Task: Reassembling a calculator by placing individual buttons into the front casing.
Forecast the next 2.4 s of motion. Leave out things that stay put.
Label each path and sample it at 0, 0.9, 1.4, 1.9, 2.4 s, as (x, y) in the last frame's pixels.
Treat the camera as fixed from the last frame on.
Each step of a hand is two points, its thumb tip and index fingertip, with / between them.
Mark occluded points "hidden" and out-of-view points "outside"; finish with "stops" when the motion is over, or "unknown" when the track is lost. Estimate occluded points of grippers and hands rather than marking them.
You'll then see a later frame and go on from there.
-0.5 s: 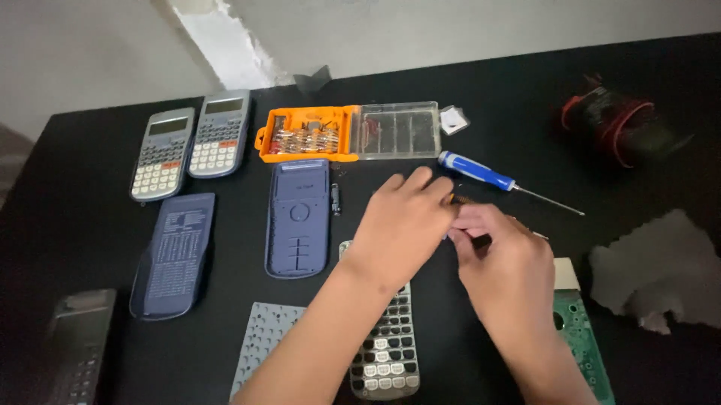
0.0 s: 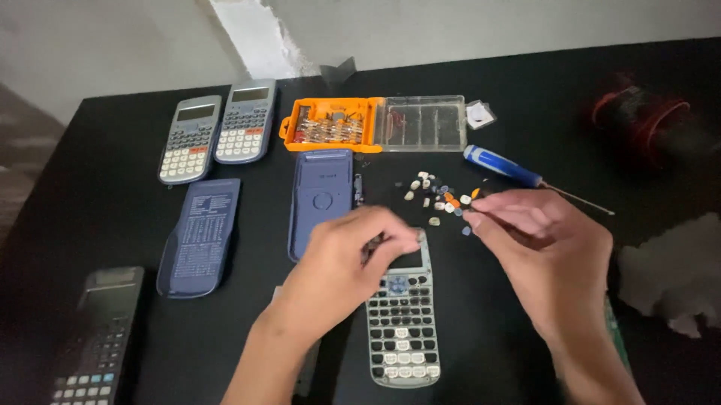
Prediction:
small black calculator button: hidden (408, 278) (427, 275) (426, 272) (426, 288)
left hand: (412, 240)/(412, 247) (369, 277)/(383, 272) (368, 277)/(387, 279) (360, 285)/(385, 283) (372, 283)/(381, 275)
right hand: (464, 219)/(481, 204) (407, 292)/(409, 271) (429, 285)/(423, 269) (428, 284)/(424, 270) (428, 298)/(424, 283)

